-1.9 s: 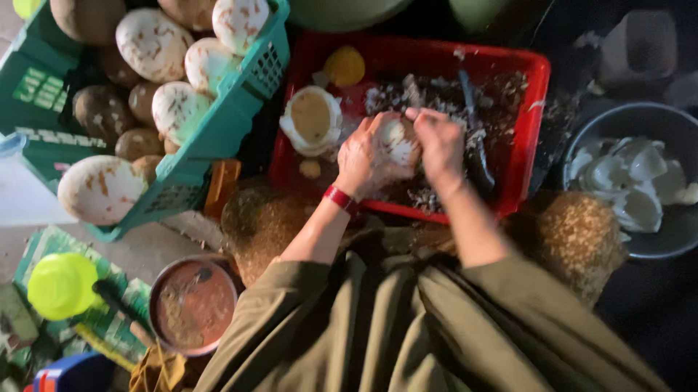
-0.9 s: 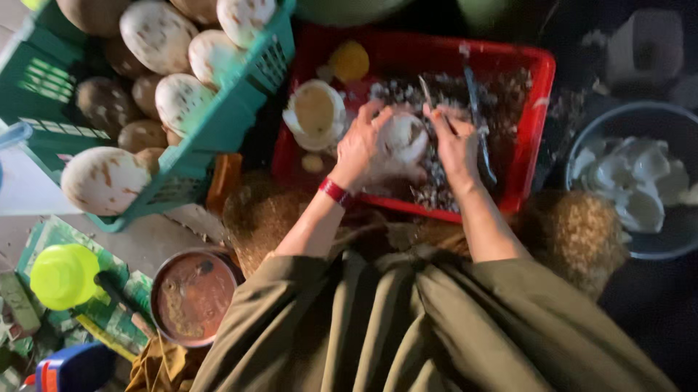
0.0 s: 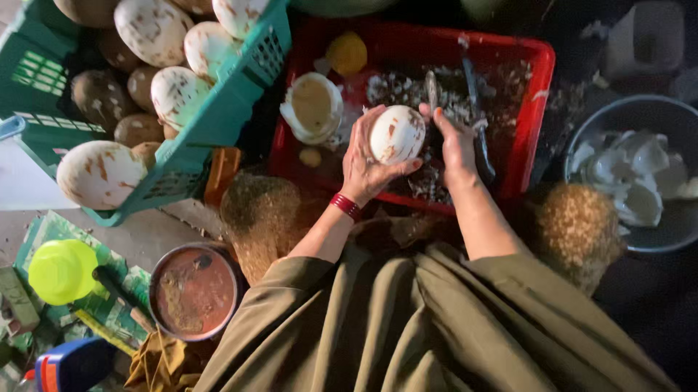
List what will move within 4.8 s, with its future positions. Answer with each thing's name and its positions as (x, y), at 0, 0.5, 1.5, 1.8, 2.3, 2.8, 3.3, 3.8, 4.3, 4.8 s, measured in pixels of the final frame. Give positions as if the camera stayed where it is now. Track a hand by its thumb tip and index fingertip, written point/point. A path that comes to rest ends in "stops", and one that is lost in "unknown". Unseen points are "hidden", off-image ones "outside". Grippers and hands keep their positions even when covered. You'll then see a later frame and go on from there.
white peeled coconut: (397, 135) (395, 138) (397, 140) (401, 136) (400, 143) (394, 140) (396, 136) (363, 118) (351, 104) outside
metal peeler with dark handle: (432, 98) (420, 111) (419, 106) (432, 124) (430, 94) (441, 91) (433, 125) hidden hidden hidden
left hand: (420, 163)/(380, 104) (407, 158)/(388, 98) (407, 145)/(395, 104) (399, 151)/(403, 110) (405, 180)/(398, 111) (412, 183)/(376, 105) (410, 169)/(393, 107) (317, 110)/(369, 100) (326, 104)/(341, 84) outside
right hand: (435, 109)/(421, 110) (418, 120)/(413, 111) (414, 117)/(418, 110) (422, 116)/(421, 115) (426, 118)/(419, 123) (444, 114)/(431, 114) (431, 122)/(426, 116) (417, 140)/(417, 131) (406, 129)/(411, 92) outside

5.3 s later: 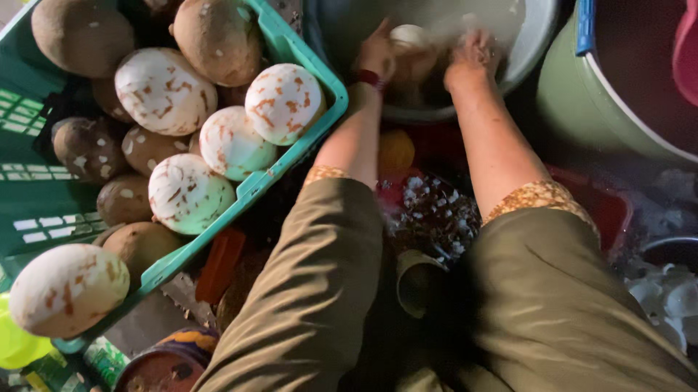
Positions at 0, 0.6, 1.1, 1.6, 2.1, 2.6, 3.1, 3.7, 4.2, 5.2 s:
white peeled coconut: (410, 49) (433, 35) (316, 120) (174, 111) stops
brown cracked coconut: (89, 148) (89, 148) (89, 148) (89, 148) (102, 134) (73, 119) (378, 333) (433, 287) (429, 291) (420, 290)
metal peeler with dark handle: hidden hidden hidden hidden hidden hidden hidden hidden (486, 224) (460, 194)
left hand: (437, 23)/(423, 2) (451, 3)/outside (335, 133)/(277, 75) (187, 95)/(120, 74) (156, 116)/(52, 99) (140, 105)/(75, 83) (400, 291)/(358, 198) (425, 293)/(405, 205) (429, 287)/(405, 208) (421, 287)/(394, 208)

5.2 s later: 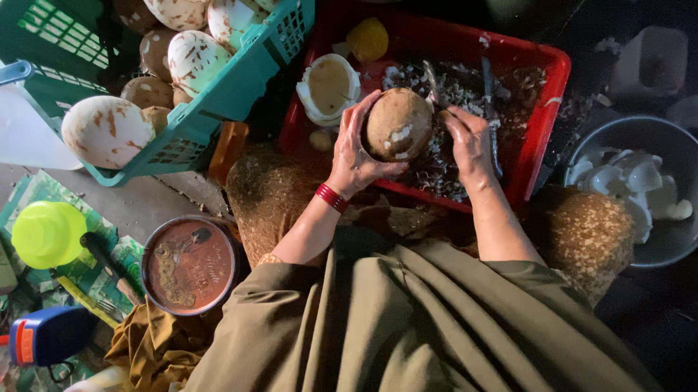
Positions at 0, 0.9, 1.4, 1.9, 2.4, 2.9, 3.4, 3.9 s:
metal peeler with dark handle: (434, 89) (376, 128) (435, 105) (381, 119) (439, 82) (426, 97) (421, 105) (411, 112)
left hand: (407, 169)/(376, 92) (418, 153)/(392, 91) (413, 163)/(389, 98) (410, 143)/(395, 92) (403, 166)/(402, 95) (407, 162)/(396, 101) (409, 151)/(399, 95) (411, 152)/(402, 96)
right hand: (447, 115)/(440, 109) (412, 126)/(417, 108) (419, 119)/(412, 120) (415, 131)/(416, 117) (432, 109)/(424, 100) (421, 122)/(413, 118) (416, 126)/(412, 111) (419, 121)/(418, 110)

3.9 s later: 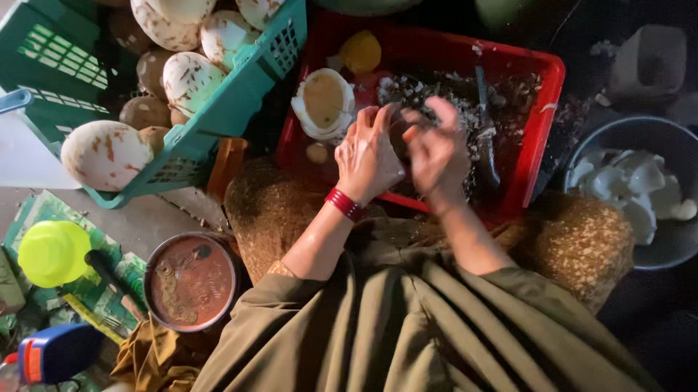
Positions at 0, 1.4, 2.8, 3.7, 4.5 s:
metal peeler with dark handle: (408, 120) (421, 110) (426, 121) (426, 101) (422, 108)
left hand: (409, 161)/(398, 105) (413, 180)/(397, 114) (398, 164)/(395, 97) (410, 179)/(391, 97) (405, 175)/(395, 104)
right hand: (416, 129)/(414, 118) (419, 121)/(418, 117) (423, 133)/(421, 123) (429, 123)/(418, 115) (411, 124)/(408, 118)

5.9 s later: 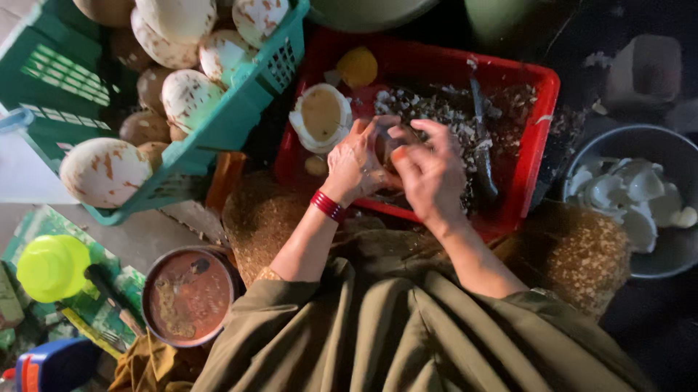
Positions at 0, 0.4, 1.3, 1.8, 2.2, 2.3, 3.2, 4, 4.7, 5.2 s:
metal peeler with dark handle: (401, 137) (371, 145) (416, 109) (403, 143) (418, 127) (403, 131) (379, 152) (374, 136) (419, 108) (417, 105)
right hand: (408, 146)/(406, 131) (403, 150)/(404, 142) (420, 129)/(410, 126) (404, 148)/(403, 136) (409, 141)/(408, 126) (409, 142)/(406, 129) (403, 153)/(402, 135) (405, 141)/(410, 136) (423, 128)/(405, 128) (420, 123)/(409, 121)

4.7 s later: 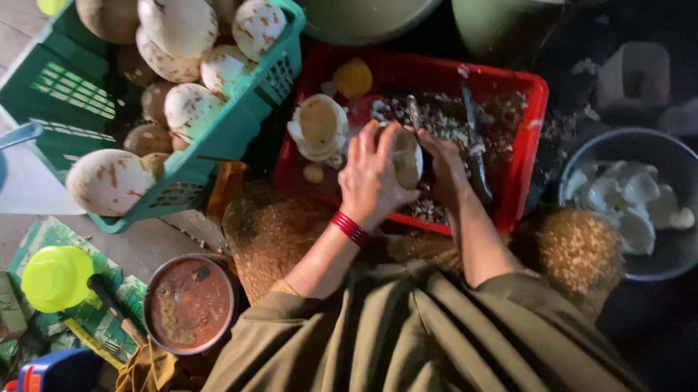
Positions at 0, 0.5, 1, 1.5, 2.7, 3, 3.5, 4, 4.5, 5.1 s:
brown cracked coconut: (397, 159) (397, 155) (399, 155) (396, 154) (388, 156) (385, 156) stops
metal peeler with dark handle: (414, 117) (412, 113) (422, 127) (423, 120) (421, 110) (417, 130) (415, 132) (409, 141) (408, 129) (396, 127)
left hand: (412, 191)/(393, 123) (408, 189)/(387, 126) (413, 180)/(392, 123) (413, 183)/(391, 122) (407, 194)/(358, 133) (401, 187)/(368, 119) (397, 178)/(378, 123) (398, 176)/(380, 124) (398, 180)/(380, 128) (383, 158)/(380, 119)
right hand: (419, 135)/(401, 135) (415, 130)/(405, 129) (408, 140)/(406, 137) (427, 130)/(411, 139) (437, 131)/(418, 129) (424, 139)/(419, 147) (407, 149)/(403, 145) (396, 150)/(392, 142) (396, 144)/(395, 144) (400, 144)/(400, 140)

